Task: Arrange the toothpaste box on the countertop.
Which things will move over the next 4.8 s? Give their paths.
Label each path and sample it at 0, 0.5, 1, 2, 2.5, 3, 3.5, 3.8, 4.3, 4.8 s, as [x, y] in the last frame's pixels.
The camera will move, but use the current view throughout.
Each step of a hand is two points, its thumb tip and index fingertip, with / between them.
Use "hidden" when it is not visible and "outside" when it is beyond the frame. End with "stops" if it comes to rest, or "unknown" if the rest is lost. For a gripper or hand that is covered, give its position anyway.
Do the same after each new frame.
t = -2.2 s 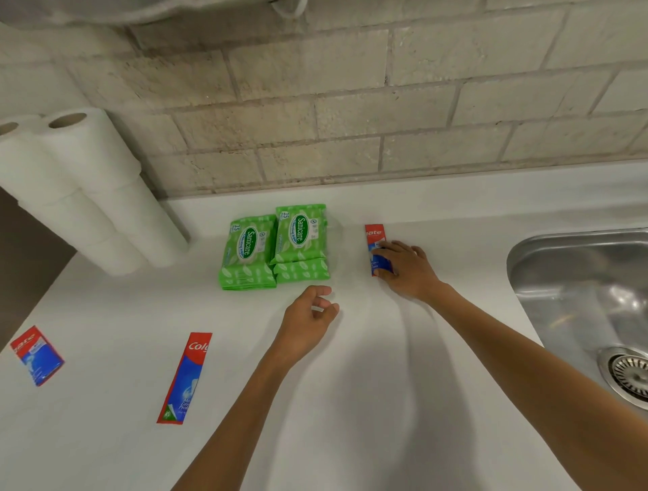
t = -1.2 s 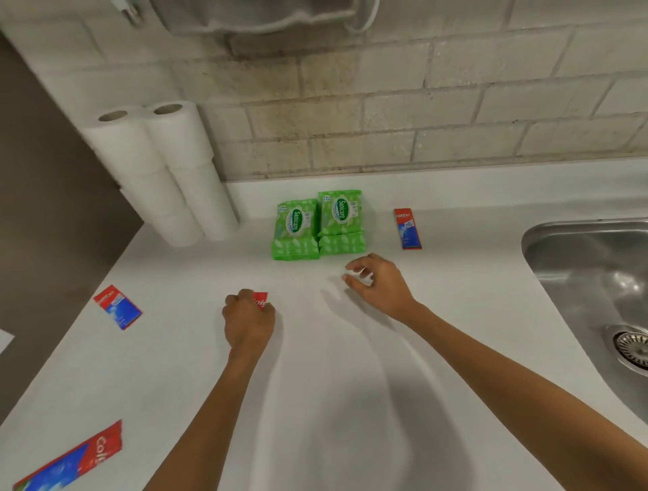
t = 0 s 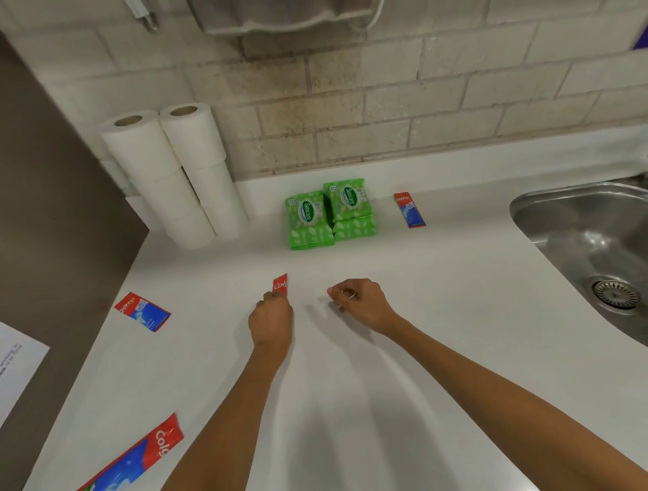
red and blue Colgate sachet with green corner: [276, 302] [361, 269] [430, 229] [431, 216] [425, 211] stops
red and blue Colgate toothpaste sachet: [143, 312] [143, 312] [143, 312] [143, 312] [143, 312] [143, 312] [143, 312] [143, 312] [146, 311] [155, 306]
left hand: [275, 303]/[273, 303] [357, 269]/[353, 275] [398, 250]/[408, 244] [406, 242]/[409, 233] [398, 242]/[400, 234] [395, 244]/[396, 234] [361, 248]/[358, 239] [282, 279]/[274, 270] [158, 320]/[144, 317] [159, 303]/[133, 307]
right hand: [329, 290]/[331, 297] [363, 266]/[353, 274] [434, 230]/[431, 229] [437, 227]/[432, 215] [430, 220]/[426, 210] [433, 215]/[427, 205] [373, 238]/[370, 231] [303, 268]/[303, 264] [198, 302]/[200, 301] [193, 290]/[191, 292]

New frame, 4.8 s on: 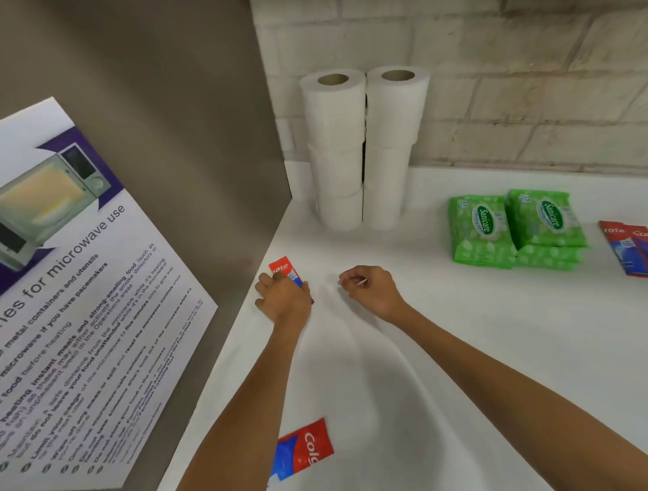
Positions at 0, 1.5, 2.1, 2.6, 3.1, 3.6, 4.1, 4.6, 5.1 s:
red and blue Colgate toothpaste sachet: [291, 279] [325, 283] [518, 275] outside outside outside outside outside outside
left hand: [303, 282]/[276, 277] [322, 273]/[316, 269] [491, 266]/[502, 265] outside outside outside outside outside [645, 280]/[643, 280]
right hand: [346, 281]/[340, 281] [358, 280]/[351, 279] [528, 279]/[536, 288] outside outside outside outside outside outside

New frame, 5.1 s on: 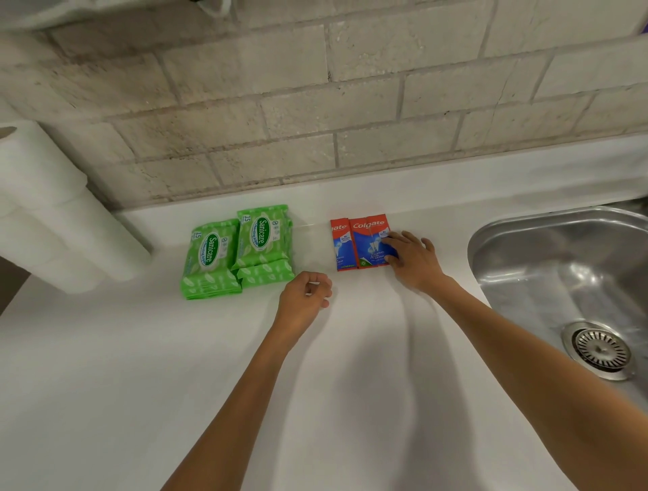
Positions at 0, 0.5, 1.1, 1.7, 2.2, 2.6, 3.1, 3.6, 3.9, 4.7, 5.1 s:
red and blue Colgate sachet with green corner: outside outside outside outside outside outside [161, 426] [353, 318] [400, 277] [416, 268] [412, 246]
left hand: [325, 280]/[328, 278] [290, 296]/[293, 290] [45, 477]/[61, 447] outside outside outside [157, 381]/[143, 390] [324, 307]/[322, 290] [351, 287]/[350, 276] [368, 281]/[365, 273] [359, 273]/[356, 266]
right hand: [387, 254]/[385, 236] [322, 284]/[323, 273] [87, 452]/[93, 439] outside outside outside/[31, 474] [190, 412]/[200, 404] [365, 308]/[367, 310] [407, 272]/[410, 275] [412, 282]/[410, 259] [415, 260]/[407, 242]

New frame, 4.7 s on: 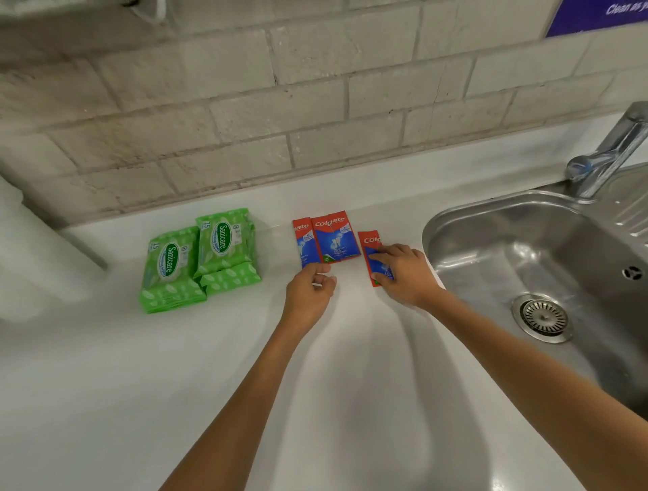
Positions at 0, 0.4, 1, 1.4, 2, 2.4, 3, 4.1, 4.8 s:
red and blue Colgate sachet with green corner: [376, 258] [370, 239] [360, 231] stops
left hand: [331, 275]/[328, 268] [322, 268]/[320, 262] [319, 264]/[316, 256] [332, 257]/[325, 230] [331, 255]/[327, 234] [332, 254]/[326, 232] [330, 254]/[322, 232] [190, 255]/[185, 241] [142, 269]/[142, 263]
right hand: [374, 272]/[370, 250] [375, 251]/[367, 236] [363, 241]/[359, 226] [347, 250]/[344, 229] [349, 250]/[346, 230] [349, 250]/[346, 231] [348, 251]/[345, 231] [279, 248]/[279, 239] [230, 239]/[251, 234]

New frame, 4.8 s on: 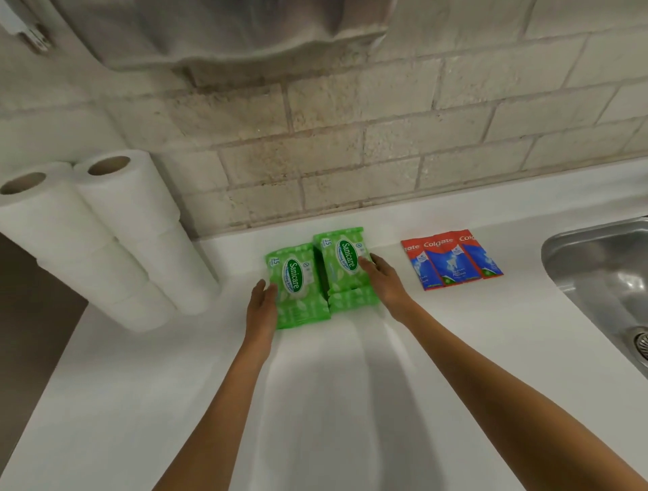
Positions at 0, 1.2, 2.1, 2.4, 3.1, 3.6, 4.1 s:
left hand: [273, 284]/[262, 278] [310, 329]/[279, 276] [309, 319]/[267, 270] [308, 320]/[268, 270] [216, 313]/[207, 303] [76, 317]/[84, 314] [33, 269]/[83, 266]
right hand: [357, 257]/[366, 253] [352, 263]/[344, 258] [353, 263]/[345, 256] [353, 263]/[345, 256] [289, 265]/[284, 259] [200, 254]/[213, 243] [176, 216]/[188, 225]

